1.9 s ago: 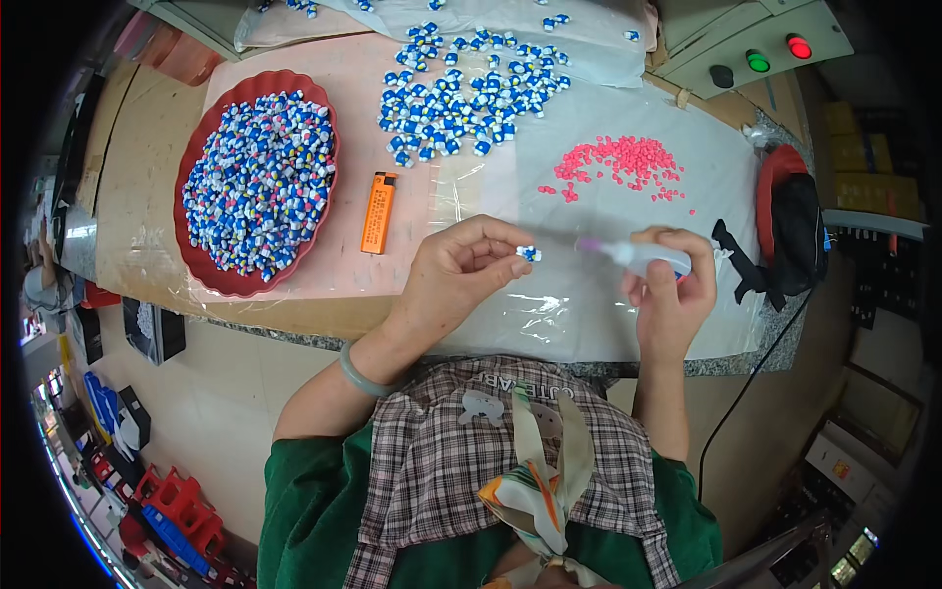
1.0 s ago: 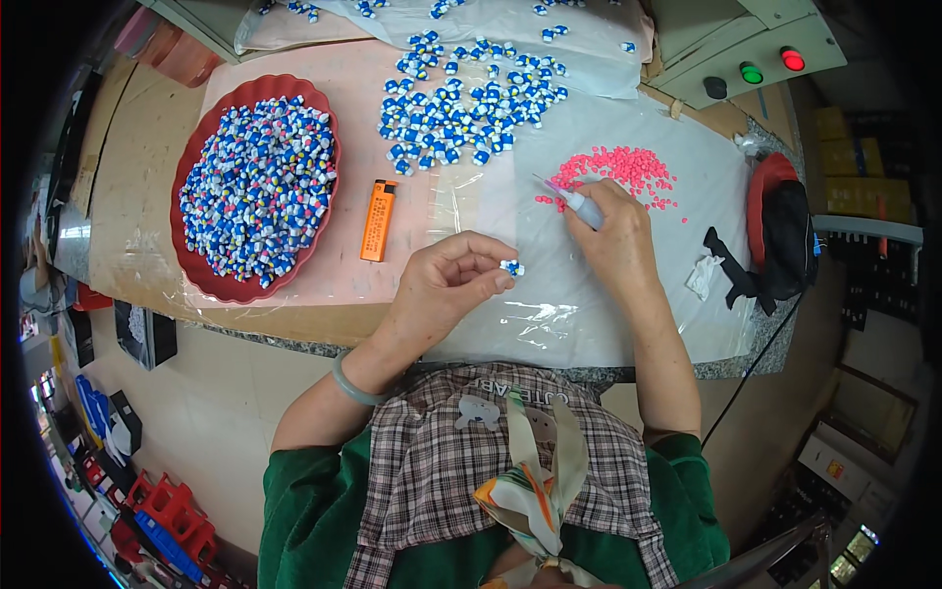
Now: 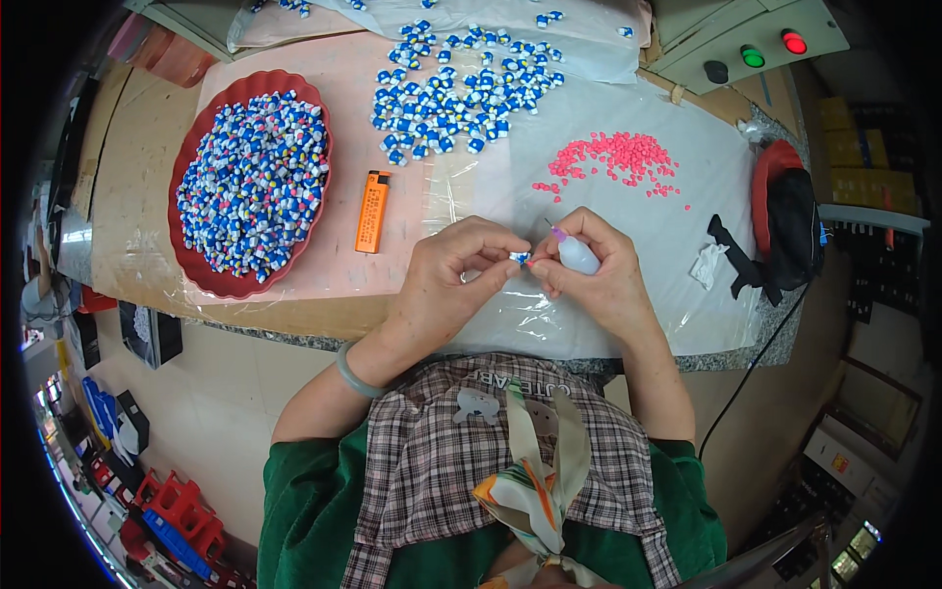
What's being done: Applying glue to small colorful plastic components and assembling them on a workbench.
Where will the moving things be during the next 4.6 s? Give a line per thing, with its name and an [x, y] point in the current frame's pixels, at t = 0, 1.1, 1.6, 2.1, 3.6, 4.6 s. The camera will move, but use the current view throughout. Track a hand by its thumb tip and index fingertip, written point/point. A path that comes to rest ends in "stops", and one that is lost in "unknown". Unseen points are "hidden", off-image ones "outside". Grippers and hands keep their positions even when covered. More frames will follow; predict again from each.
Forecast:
small glue bottle with purple nozzle: [574, 253] [593, 244] [593, 247] [628, 238] [612, 274] [586, 208]
small blue and white plastic component: [520, 258] [437, 200] [463, 230] [490, 262] [482, 264] [460, 269]
small blue and white plastic component: hidden hidden hidden [518, 244] [533, 259] [511, 263]
left hand: [512, 265]/[521, 244] [477, 199]/[483, 177] [478, 155]/[483, 139] [508, 233]/[528, 231] [522, 262]/[533, 246] [497, 267]/[510, 251]
right hand: [538, 266]/[553, 251] [560, 251]/[567, 241] [562, 257]/[567, 243] [628, 238]/[629, 216] [593, 283]/[631, 232] [576, 210]/[579, 192]

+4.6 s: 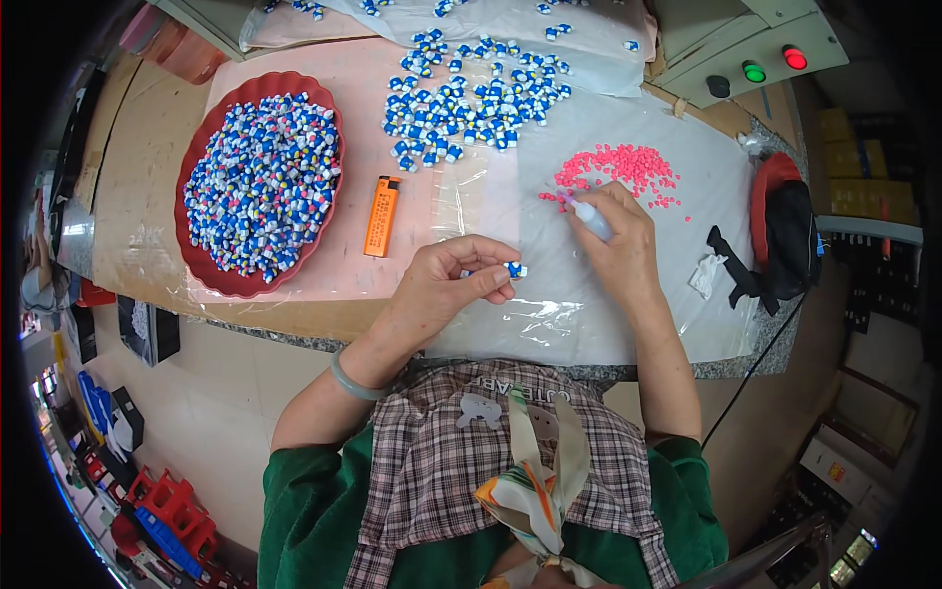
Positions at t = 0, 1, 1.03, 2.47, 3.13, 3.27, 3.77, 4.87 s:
small glue bottle with purple nozzle: [590, 218] [588, 222] [589, 222] [586, 271] [582, 264] [586, 262] [591, 262] [590, 251]
small blue and white plastic component: [467, 274] hidden hidden [486, 286] [487, 281] [487, 280] hidden hidden
left hand: [503, 273]/[515, 258] [506, 276]/[521, 261] [505, 276]/[520, 261] [522, 282]/[531, 260] [521, 283]/[535, 262] [524, 281]/[534, 269] [502, 185]/[508, 165] [531, 232]/[539, 230]
right hand: [580, 219]/[583, 201] [578, 227]/[585, 210] [579, 227]/[584, 210] [544, 282]/[560, 262] [538, 280]/[555, 253] [540, 281]/[559, 250] [558, 269]/[565, 259] [552, 244]/[558, 231]

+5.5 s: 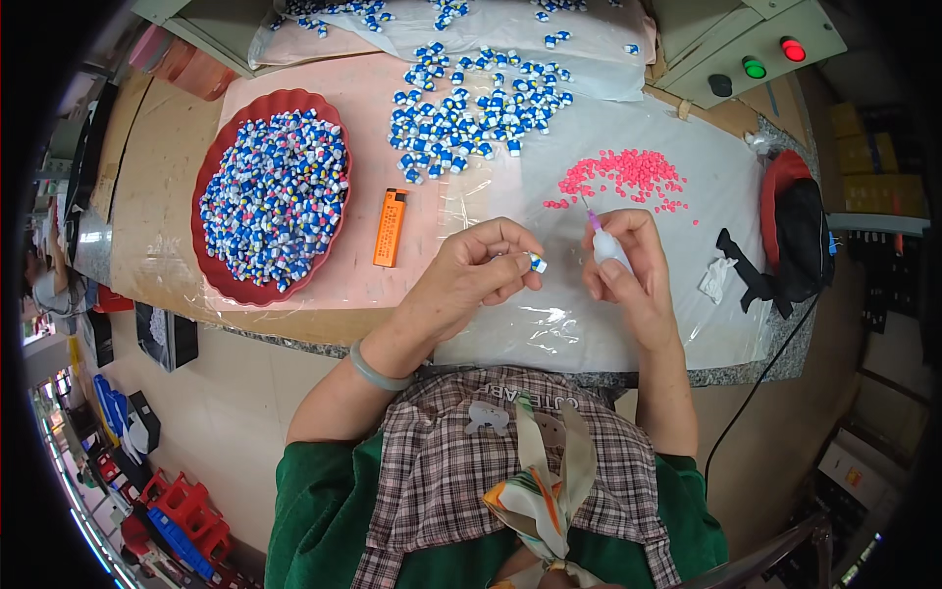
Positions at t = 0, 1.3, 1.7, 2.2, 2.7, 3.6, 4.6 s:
small glue bottle with purple nozzle: [608, 250] [624, 290] [618, 289] [638, 239] [584, 211] [584, 214] [576, 265]
small blue and white plastic component: [537, 264] [542, 276] [540, 276] [521, 268] [519, 273] [520, 275] [529, 278]
left hand: [526, 253]/[539, 254] [533, 292]/[546, 266] [534, 290]/[546, 265] [516, 283]/[528, 259] [514, 285]/[524, 263] [512, 288]/[525, 266] [526, 290]/[538, 265]
right hand: [596, 263]/[603, 225] [621, 294]/[644, 243] [611, 293]/[638, 241] [619, 249]/[633, 224] [572, 210]/[582, 196] [580, 218]/[584, 202] [542, 280]/[553, 266]

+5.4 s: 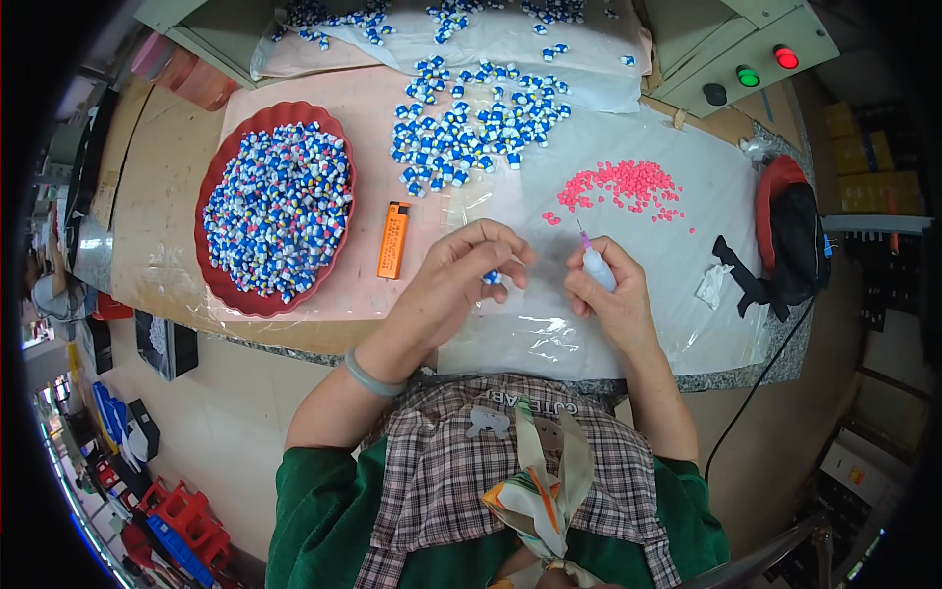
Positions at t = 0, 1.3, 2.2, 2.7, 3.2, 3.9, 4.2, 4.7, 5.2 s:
small glue bottle with purple nozzle: [596, 267] [639, 264] [624, 291] [633, 283] [604, 235] [579, 229] [578, 236] [592, 271] [578, 279]
small blue and white plastic component: hidden [534, 268] [539, 281] [536, 278] [516, 282] [516, 286] [509, 287] [522, 284] [528, 291]
left hand: [507, 246]/[521, 250] [528, 278]/[534, 260] [533, 295]/[540, 275] [531, 292]/[536, 273] [509, 285]/[518, 275] [510, 299]/[518, 283] [505, 292]/[512, 278] [516, 293]/[522, 277] [523, 300]/[530, 279]
right hand: [565, 273]/[572, 264] [637, 261]/[640, 236] [627, 291]/[647, 241] [631, 282]/[647, 241] [582, 241]/[590, 216] [572, 234]/[578, 217] [570, 240]/[576, 220] [554, 285]/[563, 274] [539, 293]/[556, 277]

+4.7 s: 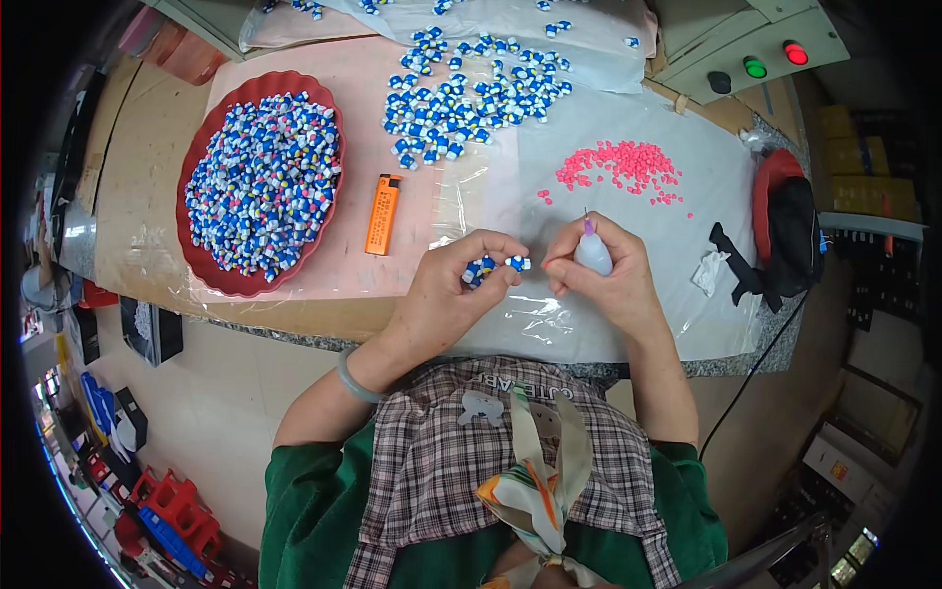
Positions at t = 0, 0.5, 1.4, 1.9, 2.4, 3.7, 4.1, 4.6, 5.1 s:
small glue bottle with purple nozzle: [592, 252] [576, 260] [607, 247] [604, 253] [604, 257] [611, 249] [627, 256] [637, 268] [628, 278]
small blue and white plastic component: hidden hidden hidden hidden hidden [493, 230] [524, 255] [530, 263] [533, 268]
left hand: [511, 273]/[518, 256] [519, 281]/[527, 259] [260, 162]/[267, 139] [418, 156]/[428, 91] [434, 161]/[475, 103] [498, 244]/[500, 220] [523, 266]/[529, 244] [525, 278]/[528, 253] [529, 282]/[532, 256]
right hand: [552, 265]/[561, 254] [536, 273]/[553, 257] [579, 250]/[582, 247] [576, 257]/[581, 258] [577, 259]/[582, 257] [602, 258]/[606, 232] [614, 258]/[617, 237] [639, 263]/[652, 219] [633, 281]/[651, 226]

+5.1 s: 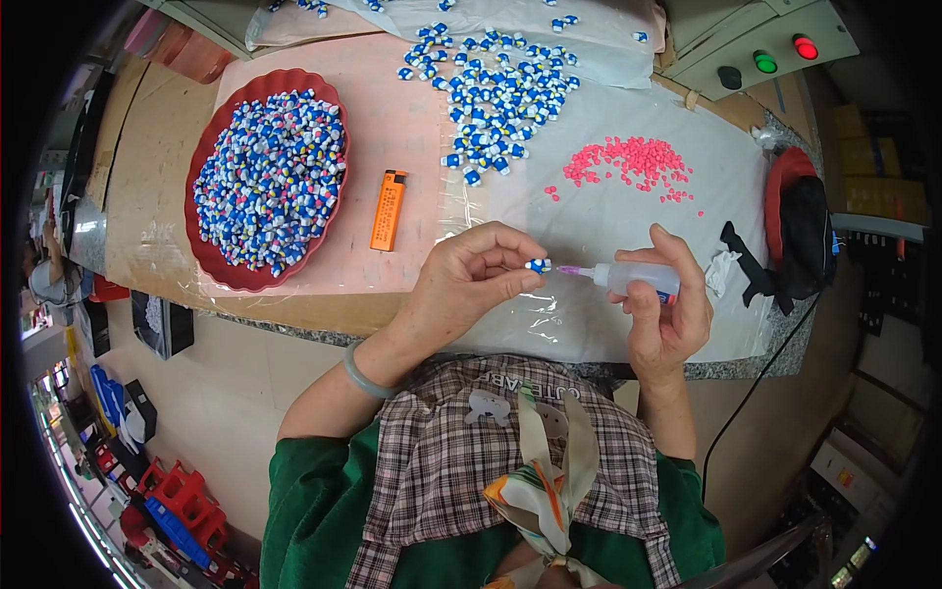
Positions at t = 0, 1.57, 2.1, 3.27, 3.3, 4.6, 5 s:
small glue bottle with purple nozzle: [634, 277] [578, 207] [566, 204] [568, 256] [568, 256] [606, 254] [641, 252]
small blue and white plastic component: [539, 265] [517, 263] [512, 261] [523, 266] [524, 266] hidden hidden
small blue and white plastic component: hidden hidden hidden hidden hidden [497, 227] [531, 251]
left hand: [534, 280]/[538, 254] [509, 276]/[515, 252] [505, 274]/[510, 249] [516, 275]/[527, 254] [516, 275]/[527, 254] [489, 214]/[500, 209] [527, 262]/[541, 242]
right hand: [639, 281]/[658, 224] [568, 206]/[578, 192] [563, 207]/[568, 192] [534, 271]/[550, 248] [534, 270]/[551, 247] [601, 257]/[606, 231] [641, 249]/[650, 214]

